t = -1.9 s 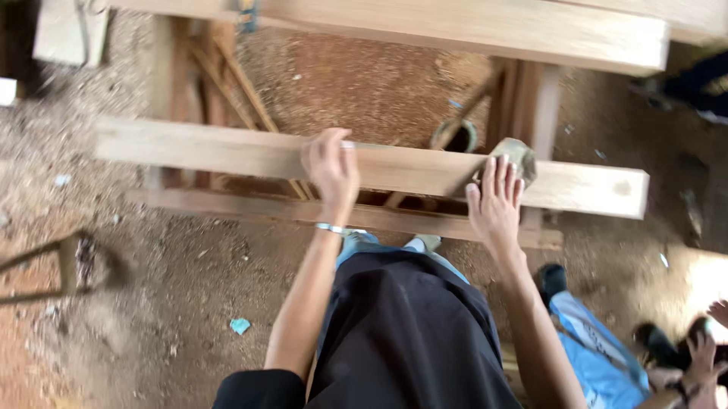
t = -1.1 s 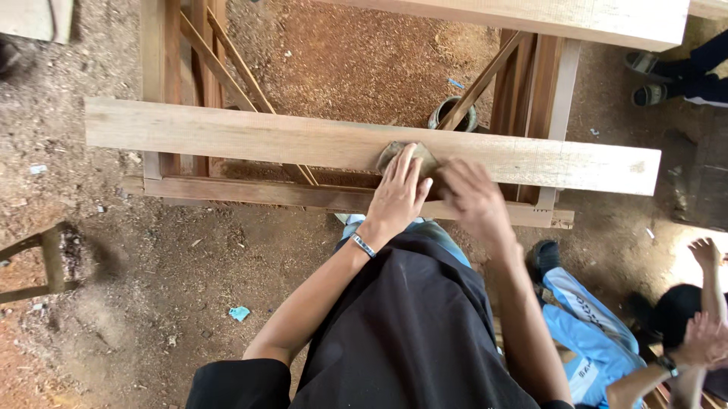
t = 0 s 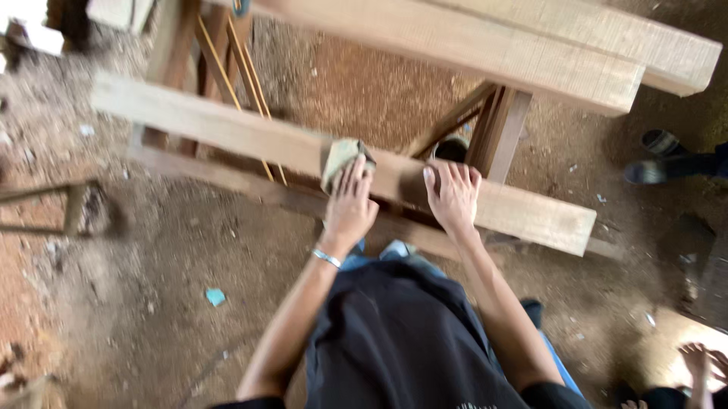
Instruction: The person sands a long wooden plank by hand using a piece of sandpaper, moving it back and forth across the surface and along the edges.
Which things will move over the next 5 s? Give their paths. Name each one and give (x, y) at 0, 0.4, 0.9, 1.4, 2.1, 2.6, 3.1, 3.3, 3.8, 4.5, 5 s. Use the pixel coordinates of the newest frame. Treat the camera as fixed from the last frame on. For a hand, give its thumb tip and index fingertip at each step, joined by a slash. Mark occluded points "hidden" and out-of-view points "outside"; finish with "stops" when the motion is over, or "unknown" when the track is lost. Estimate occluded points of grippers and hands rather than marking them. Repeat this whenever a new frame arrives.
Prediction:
folded piece of sandpaper: (346, 164) (320, 161) (268, 133) (263, 148) (275, 149) (268, 143) (236, 127) (257, 140) (195, 127) (166, 112) (94, 94)
long wooden plank: (350, 166) (335, 171) (310, 164) (309, 178) (311, 180) (326, 175) (321, 169) (305, 171) (274, 179) (239, 155) (227, 147)
left hand: (371, 196)/(363, 164) (362, 180)/(344, 153) (312, 161)/(295, 130) (296, 180)/(288, 147) (308, 178)/(298, 146) (307, 171)/(293, 140) (278, 155)/(264, 127) (291, 170)/(279, 139) (234, 153)/(223, 124) (200, 143)/(188, 113) (144, 110)/(125, 88)
right hand: (427, 171)/(432, 163) (420, 174)/(424, 165) (395, 172)/(402, 156) (355, 190)/(367, 168) (346, 191)/(363, 167) (349, 188)/(365, 161) (352, 182)/(370, 153) (349, 178)/(365, 152) (302, 174)/(319, 150) (258, 170)/(275, 143) (255, 169)/(276, 142)

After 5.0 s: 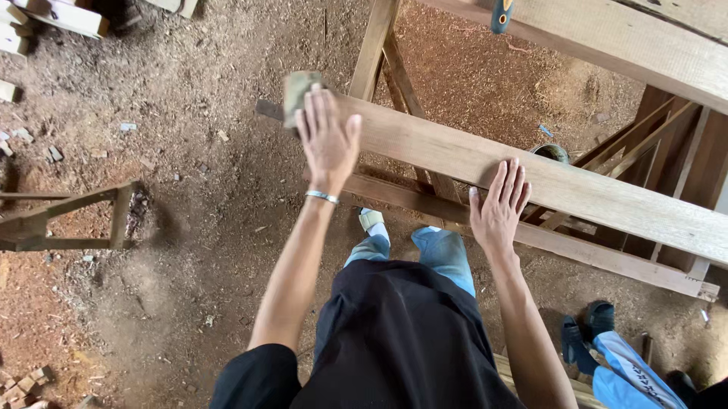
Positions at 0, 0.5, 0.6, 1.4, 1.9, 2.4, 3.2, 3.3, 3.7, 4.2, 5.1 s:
folded piece of sandpaper: (303, 98) (310, 104) (307, 106) (349, 112) (328, 113) (391, 129) (340, 121) (339, 112) (380, 139) (399, 144) (410, 148)
long wooden plank: (518, 174) (521, 176) (523, 177) (572, 193) (561, 192) (562, 189) (581, 201) (573, 199) (577, 202) (570, 202) (569, 206)
left hand: (362, 120)/(335, 93) (357, 134)/(341, 106) (357, 125)/(333, 98) (389, 134)/(370, 102) (368, 136)/(350, 107) (417, 164)/(410, 130) (380, 148)/(365, 117) (380, 131)/(360, 101) (405, 172)/(399, 138) (424, 177)/(416, 144) (434, 188)/(431, 154)
right hand: (473, 190)/(508, 164) (470, 192)/(506, 164) (468, 192)/(506, 164) (473, 204)/(511, 170) (476, 205)/(513, 171) (444, 193)/(482, 147) (440, 200)/(476, 153) (440, 198)/(476, 154) (444, 203)/(477, 156) (443, 198)/(475, 157) (568, 233)/(596, 221)

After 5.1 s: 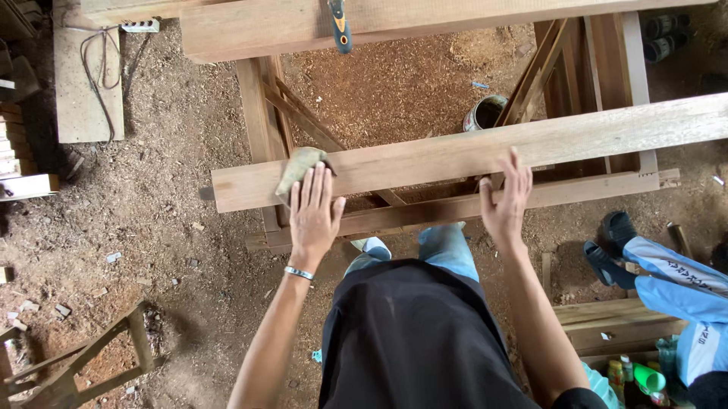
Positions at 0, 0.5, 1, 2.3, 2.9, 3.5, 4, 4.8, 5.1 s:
folded piece of sandpaper: (303, 173) (430, 146) (327, 139) (376, 138) (475, 132) (487, 138) (535, 100) (485, 116) (516, 119)
long wooden plank: (472, 153) (499, 143) (500, 137) (496, 140) (519, 123) (522, 129) (501, 123) (492, 122) (482, 129)
left hand: (343, 197)/(326, 167) (464, 180)/(447, 148) (375, 144)/(342, 126) (423, 159)/(402, 132) (459, 178)/(462, 161) (450, 161)/(452, 133) (444, 152)/(424, 118) (426, 169)/(414, 131) (423, 172)/(413, 134)
right hand: (483, 178)/(500, 157) (492, 186)/(530, 144) (491, 180)/(524, 139) (496, 183)/(527, 140) (481, 154)/(482, 127) (463, 162)/(467, 130) (497, 114)/(515, 88) (449, 147)/(467, 112) (488, 143)/(499, 112)

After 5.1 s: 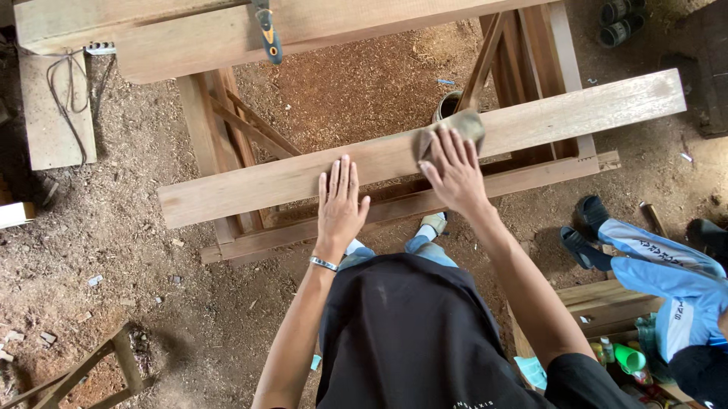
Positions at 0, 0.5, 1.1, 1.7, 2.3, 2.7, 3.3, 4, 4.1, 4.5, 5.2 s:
folded piece of sandpaper: (450, 137) (401, 151) (420, 145) (415, 151) (385, 178) (399, 174) (364, 174) (300, 174) (291, 166) (246, 187) (227, 196)
long wooden plank: (416, 151) (418, 149) (436, 146) (446, 146) (431, 176) (438, 165) (424, 153) (414, 150) (415, 149) (406, 155) (436, 169)
left hand: (367, 196)/(351, 161) (350, 203)/(341, 162) (346, 201)/(333, 161) (347, 207)/(329, 166) (222, 220)/(180, 210) (216, 225)/(219, 219) (215, 216)/(220, 204) (218, 218)/(219, 201) (219, 218)/(221, 201) (207, 227)/(215, 209) (265, 313)/(268, 315)
right hand: (425, 164)/(435, 132) (366, 181)/(387, 145) (382, 167)/(409, 132) (374, 180)/(390, 140) (345, 201)/(358, 164) (365, 193)/(376, 161) (338, 187)/(348, 156) (278, 202)/(277, 173) (269, 195)/(267, 166) (238, 224)/(224, 199) (225, 232)/(205, 212)

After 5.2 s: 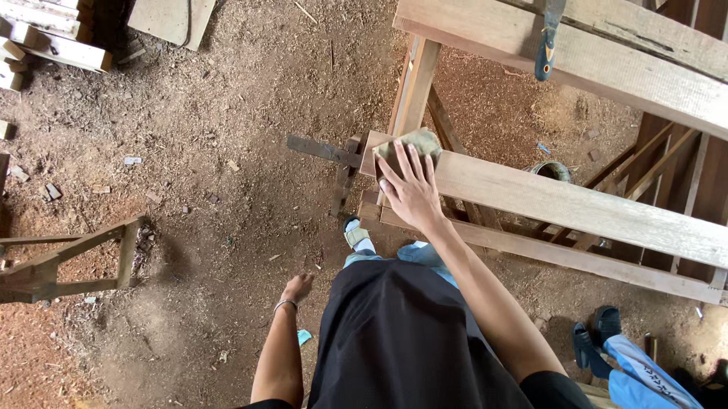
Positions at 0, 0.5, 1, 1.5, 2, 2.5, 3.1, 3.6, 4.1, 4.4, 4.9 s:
folded piece of sandpaper: (407, 151) (407, 152) (410, 139) (409, 141) (443, 161) (402, 163) (422, 142) (387, 145) (487, 163) (478, 174) (542, 187)
long wooden plank: (571, 204) (571, 204) (571, 204) (571, 204) (571, 204) (571, 204) (571, 204) (571, 204) (566, 218) (577, 213) (576, 217)
left hand: (319, 268)/(313, 271) (336, 239)/(332, 242) (333, 256)/(329, 258) (340, 264)/(336, 268) (342, 243)/(338, 243) (344, 244)/(340, 250) (327, 233)/(321, 229) (341, 161)/(334, 138) (382, 168)/(376, 134) (398, 160)/(390, 125) (457, 176)/(452, 142)
right hand: (381, 180)/(377, 153) (378, 179)/(376, 152) (378, 164)/(380, 136) (370, 173)/(373, 141) (403, 186)/(408, 155) (367, 189)/(368, 159) (385, 157)/(391, 128) (365, 173)/(361, 142) (445, 169)/(464, 145) (441, 191)/(457, 163) (505, 190)/(527, 166)

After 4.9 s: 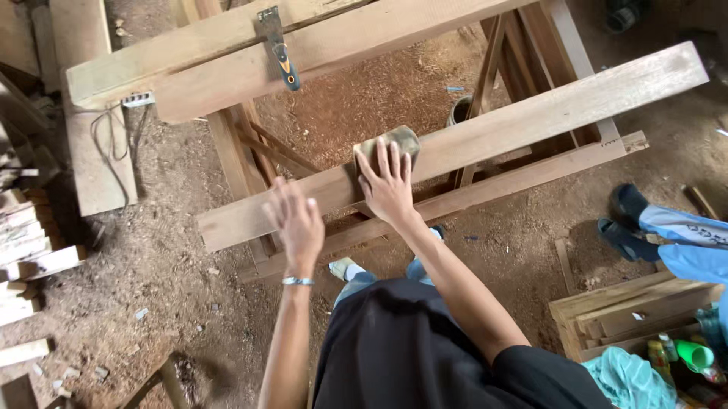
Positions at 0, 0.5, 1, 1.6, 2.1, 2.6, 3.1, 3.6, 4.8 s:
folded piece of sandpaper: (387, 152) (443, 136) (445, 148) (403, 147) (451, 139) (396, 159) (393, 159) (406, 149) (448, 144)
long wooden plank: (446, 149) (458, 142) (469, 142) (441, 149) (431, 154) (412, 156) (419, 160) (434, 160) (448, 145)
left hand: (309, 197)/(285, 176) (338, 191)/(315, 170) (348, 190)/(315, 170) (346, 191)/(313, 170) (343, 212)/(321, 177) (336, 215)/(317, 176) (337, 217)/(319, 182) (344, 216)/(316, 185) (385, 194)/(347, 154)
right hand: (362, 176)/(358, 147) (414, 160)/(412, 132) (431, 178)/(420, 153) (383, 180)/(376, 151) (418, 160)/(423, 131) (371, 183)/(370, 153) (368, 186)/(367, 156) (378, 177)/(378, 147) (422, 172)/(419, 143)

